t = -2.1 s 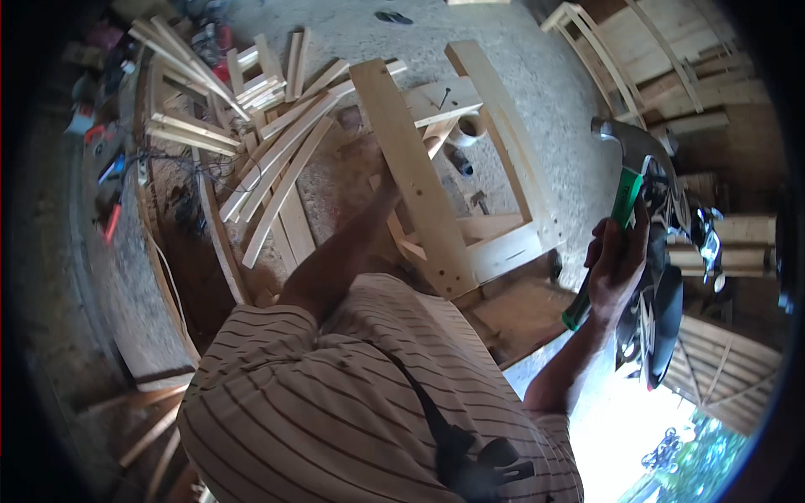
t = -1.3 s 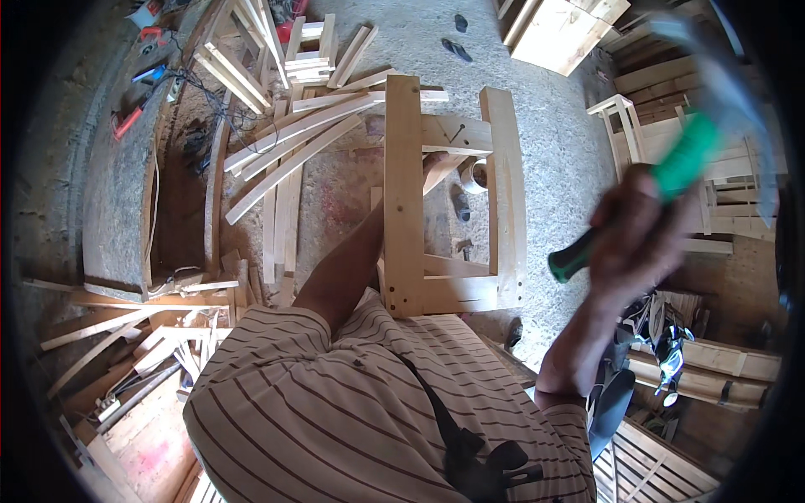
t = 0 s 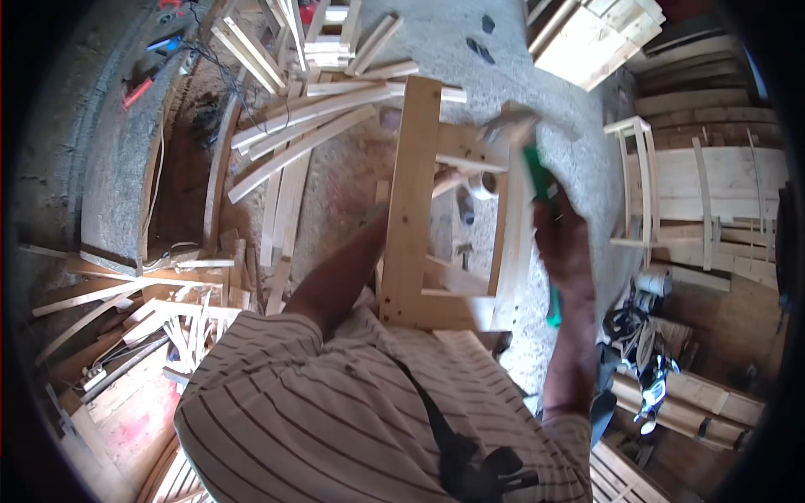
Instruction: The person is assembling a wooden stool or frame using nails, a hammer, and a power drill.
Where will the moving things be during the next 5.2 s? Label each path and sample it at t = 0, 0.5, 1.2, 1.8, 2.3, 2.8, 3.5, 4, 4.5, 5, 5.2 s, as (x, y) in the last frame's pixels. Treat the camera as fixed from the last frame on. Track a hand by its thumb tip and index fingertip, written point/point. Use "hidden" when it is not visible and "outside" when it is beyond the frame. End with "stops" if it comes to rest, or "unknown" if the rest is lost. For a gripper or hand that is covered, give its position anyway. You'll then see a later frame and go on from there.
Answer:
green-handled claw hammer: (543, 195) (651, 176) (541, 96) (497, 83) (494, 68) (504, 74) (496, 101) (495, 68) (531, 93) (560, 74) (573, 95)
wooden stool frame: hidden hidden hidden hidden (461, 214) (460, 215) (455, 228) (441, 225) (455, 245) (449, 237) (450, 238)
right hand: (542, 201)/(548, 169) (641, 196)/(657, 155) (509, 151)/(518, 150) (488, 126)/(494, 120) (485, 123)/(488, 114) (454, 115)/(458, 112) (430, 57)/(494, 35) (502, 70)/(528, 108) (633, 107)/(584, 116) (649, 59)/(628, 65) (648, 85)/(631, 94)

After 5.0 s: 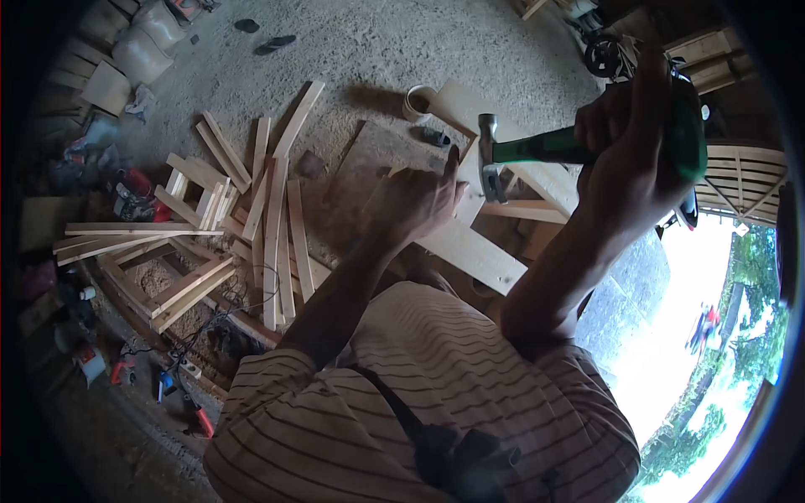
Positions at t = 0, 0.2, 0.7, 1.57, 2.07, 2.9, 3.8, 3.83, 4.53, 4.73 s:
green-handled claw hammer: (566, 146) (557, 113) (553, 94) (675, 87) (706, 336) (509, 453) hidden hidden hidden hidden
wooden stool frame: (491, 207) (491, 206) (486, 199) (491, 190) (485, 183) stops
dark steel nail: hidden hidden hidden (573, 200) (570, 307) (550, 373) hidden hidden hidden hidden
left hand: (463, 187)/(449, 150) (464, 191)/(447, 154) (466, 181)/(453, 146) (462, 172)/(453, 136) (564, 323)/(569, 318) (549, 382)/(544, 379) (404, 327)/(399, 325) (393, 333)/(388, 333) (206, 418)/(212, 419) (203, 422)/(204, 419)
right hand: (639, 31)/(623, 64) (621, 34)/(609, 58) (604, 1)/(592, 24) unknown

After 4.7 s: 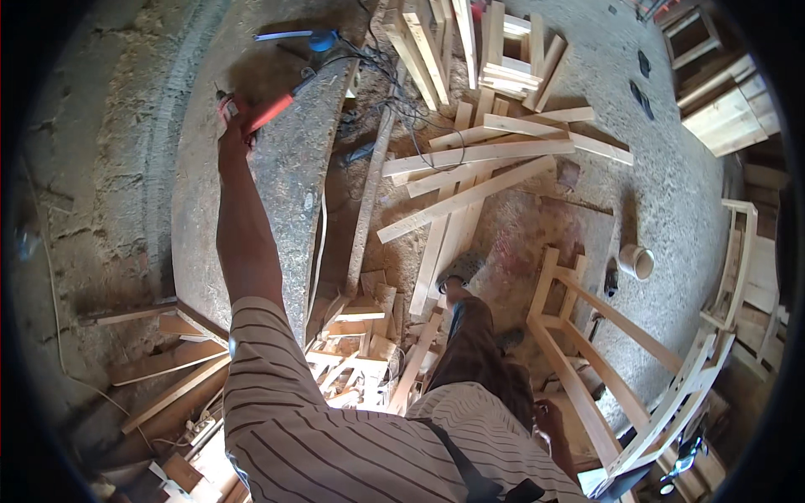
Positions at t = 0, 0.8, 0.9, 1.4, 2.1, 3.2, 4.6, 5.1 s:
red corded power drill: (245, 116) (618, 394) (633, 421) (673, 492) (696, 451) (702, 431) (711, 452) (682, 486)
wooden stool frame: (642, 365) (642, 365) (642, 365) (642, 365) (647, 379) (640, 382) (647, 378) (647, 375)
left hand: (241, 114)/(245, 115) (556, 362)/(549, 329) (588, 399)/(585, 365) (646, 382)/(650, 366) (664, 374)/(671, 363) (644, 378)/(657, 365) (648, 370)/(652, 360) (646, 383)/(645, 367)
right hand: (535, 407)/(534, 405) (539, 406)/(589, 382) (567, 422)/(614, 408) outside (688, 486)/(704, 471) unknown

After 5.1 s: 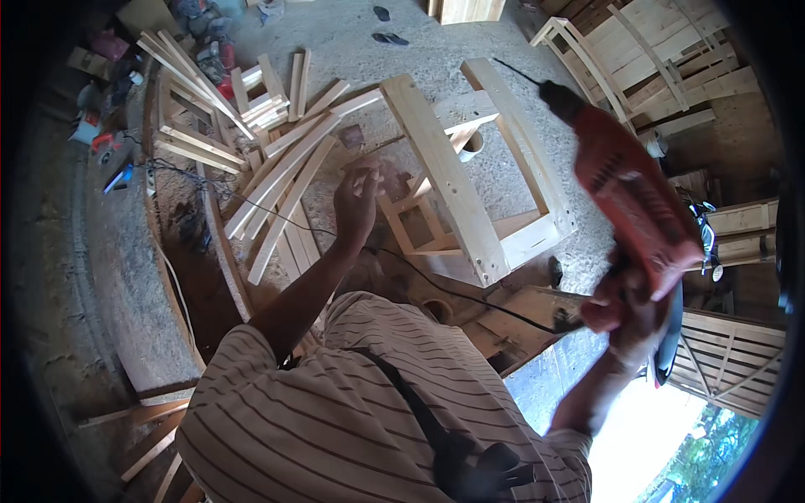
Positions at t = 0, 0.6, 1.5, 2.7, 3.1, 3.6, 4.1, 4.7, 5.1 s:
green-handled claw hammer: hidden hidden hidden (379, 488) (379, 488) (379, 488) (356, 478) (480, 400) (537, 338)
red corded power drill: (629, 195) (128, 286) (159, 312) hidden hidden hidden hidden hidden hidden
dark steel nail: hidden hidden hidden hidden hidden (429, 448) (449, 326) (461, 95) (457, 105)
left hand: (378, 171)/(380, 167) (172, 228)/(179, 234) (167, 277)/(150, 280) (425, 338)/(441, 332) (443, 413)/(457, 411) (430, 443)/(434, 448) (506, 344)/(508, 340) (457, 98)/(454, 91) (459, 108)/(459, 104)
right hand: (632, 266)/(632, 237) (326, 295)/(316, 247) (402, 369)/(407, 367) (429, 445)/(424, 450) (420, 449)/(423, 453) (418, 446)/(424, 446) (360, 469)/(362, 484) (471, 394)/(475, 394) (537, 330)/(539, 327)

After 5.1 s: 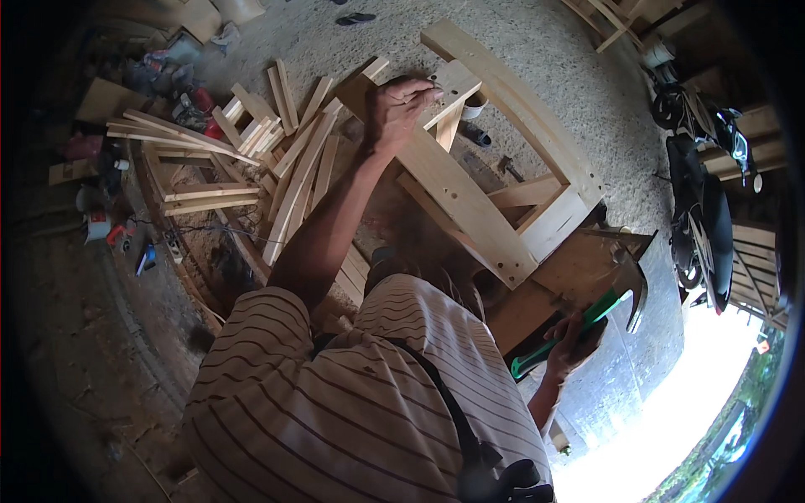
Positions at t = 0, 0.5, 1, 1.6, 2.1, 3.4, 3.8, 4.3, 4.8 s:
green-handled claw hammer: (579, 327) (610, 248) (739, 162) hidden hidden (510, 95) (508, 122) (534, 49) (528, 57)
wooden stool frame: (484, 163) (484, 163) (479, 147) (478, 150) (479, 150) (477, 151) (477, 150) (478, 148) (480, 160)
left hand: (435, 91)/(435, 85) (428, 101)/(417, 91) (452, 133)/(451, 128) (453, 136)/(452, 131) (458, 138)/(455, 133) (461, 147)/(456, 142) (460, 141)/(456, 136) (442, 135)/(439, 130) (383, 53)/(361, 51)
right hand: (580, 312)/(583, 306) (596, 249)/(596, 231) (679, 146)/(687, 77) (664, 41)/(643, 14) (658, 53)/(639, 37) (515, 89)/(504, 64) (518, 120)/(500, 92) (541, 46)/(534, 29) (505, 52)/(501, 51)

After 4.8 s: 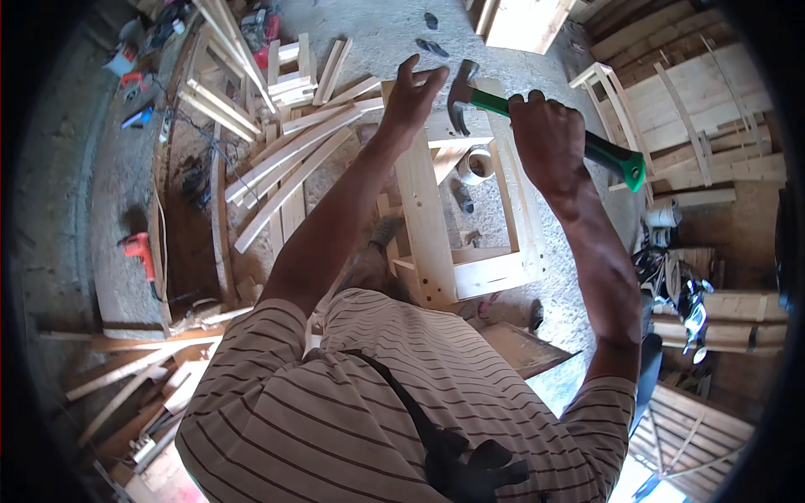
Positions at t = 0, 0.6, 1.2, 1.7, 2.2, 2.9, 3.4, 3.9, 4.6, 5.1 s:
green-handled claw hammer: (541, 123) (576, 135) (470, 91) (442, 90) (445, 72) (486, 88) (447, 97) (465, 86) (474, 87) (527, 75)
left hand: (440, 73)/(425, 64) (532, 97)/(526, 120) (453, 127)/(440, 124) (452, 128)/(442, 124) (450, 127)/(443, 122) (447, 126)/(443, 120) (450, 122)/(446, 120) (450, 120)/(445, 112) (448, 119)/(442, 113) (431, 147)/(412, 133)
right hand: (527, 121)/(526, 119) (616, 123)/(625, 100) (470, 86)/(479, 105) (412, 91)/(422, 112) (433, 70)/(436, 91) (505, 85)/(493, 107) (418, 99)/(423, 119) (464, 86)/(456, 102) (501, 83)/(481, 98) (574, 54)/(561, 65)

